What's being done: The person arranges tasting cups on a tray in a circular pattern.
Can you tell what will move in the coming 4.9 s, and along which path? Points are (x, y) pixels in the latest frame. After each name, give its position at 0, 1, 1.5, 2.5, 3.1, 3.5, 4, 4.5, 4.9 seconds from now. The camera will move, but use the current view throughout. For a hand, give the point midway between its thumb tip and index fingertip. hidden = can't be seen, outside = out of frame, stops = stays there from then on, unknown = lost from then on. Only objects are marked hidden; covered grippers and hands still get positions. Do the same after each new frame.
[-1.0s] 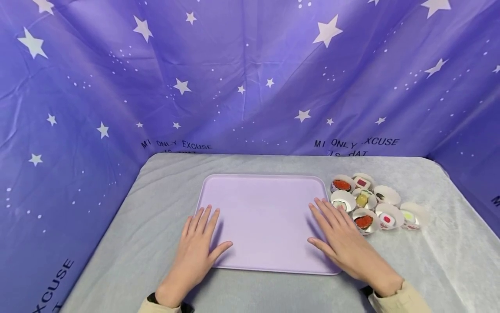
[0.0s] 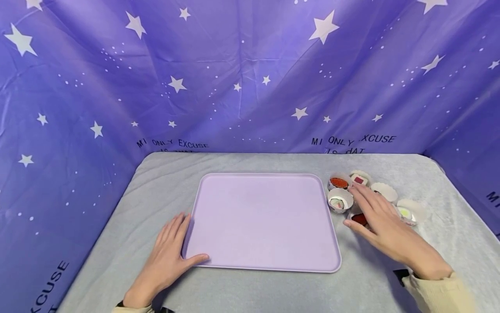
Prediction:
paper cup with light green-centered sushi: (410, 212) (410, 212) (410, 212) (411, 212) (413, 212) (415, 205) (411, 196) (390, 190) (369, 184)
right hand: (353, 205) (394, 196) (406, 203) (411, 211) (412, 213) (418, 207) (414, 197) (392, 190) (372, 183)

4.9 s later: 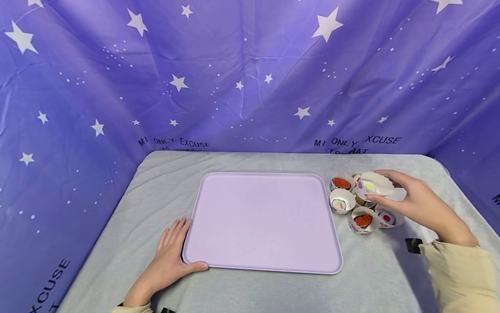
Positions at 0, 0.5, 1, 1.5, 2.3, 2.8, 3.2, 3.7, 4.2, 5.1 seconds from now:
paper cup with light green-centered sushi: (373, 186) (350, 181) (328, 181) (310, 181) (290, 180) (282, 178) stops
right hand: (375, 185) (351, 180) (328, 181) (310, 179) (289, 179) (282, 178) (280, 179) (280, 180) (281, 180) (291, 172)

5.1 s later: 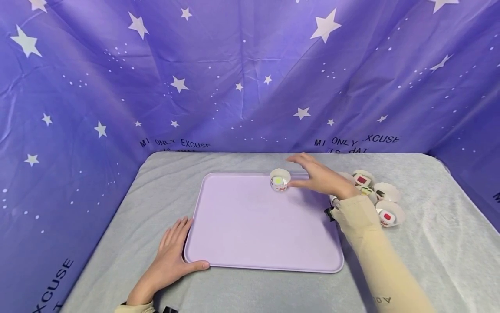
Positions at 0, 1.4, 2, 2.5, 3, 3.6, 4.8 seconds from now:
right hand: (291, 171) (332, 181) (354, 189) (369, 194) (380, 200) (394, 205) (400, 217)

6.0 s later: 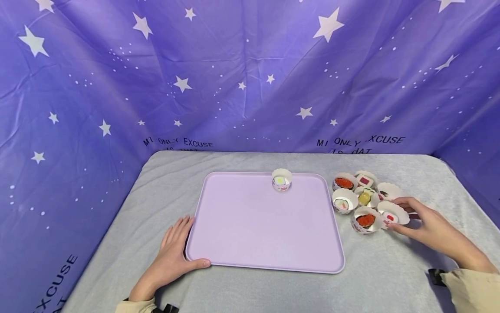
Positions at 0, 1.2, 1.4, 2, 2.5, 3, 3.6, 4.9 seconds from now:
paper cup with bright red-centered sushi: (392, 215) (385, 194) (377, 193) (349, 188) (329, 189) (312, 191) (301, 191) (298, 192)
right hand: (395, 216) (387, 196) (381, 193) (352, 188) (331, 190) (316, 190) (303, 191) (301, 191)

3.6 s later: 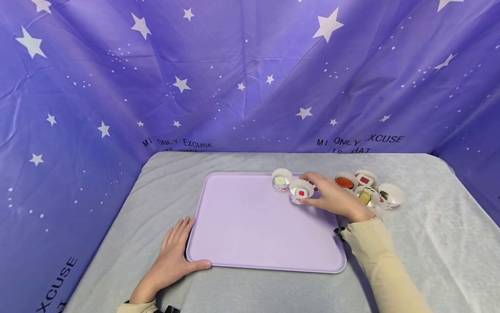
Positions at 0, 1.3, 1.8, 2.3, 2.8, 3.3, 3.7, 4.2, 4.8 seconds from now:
right hand: (303, 191) (301, 191) (302, 190) (310, 188) (323, 191) (339, 193) (356, 192) (368, 194) (384, 191)

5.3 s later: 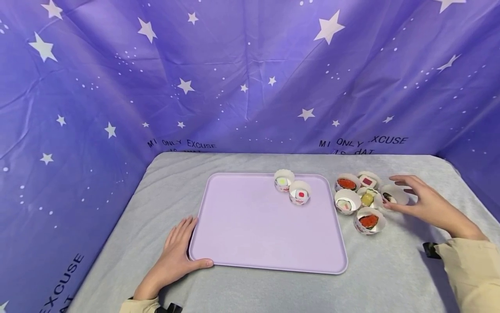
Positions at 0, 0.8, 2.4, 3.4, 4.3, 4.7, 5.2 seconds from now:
paper cup with dark-topped sushi: (393, 196) (394, 196) (394, 185) (360, 186) (338, 189) (328, 195) (315, 201)
right hand: (394, 192) (393, 196) (393, 184) (359, 184) (336, 188) (326, 194) (315, 201)

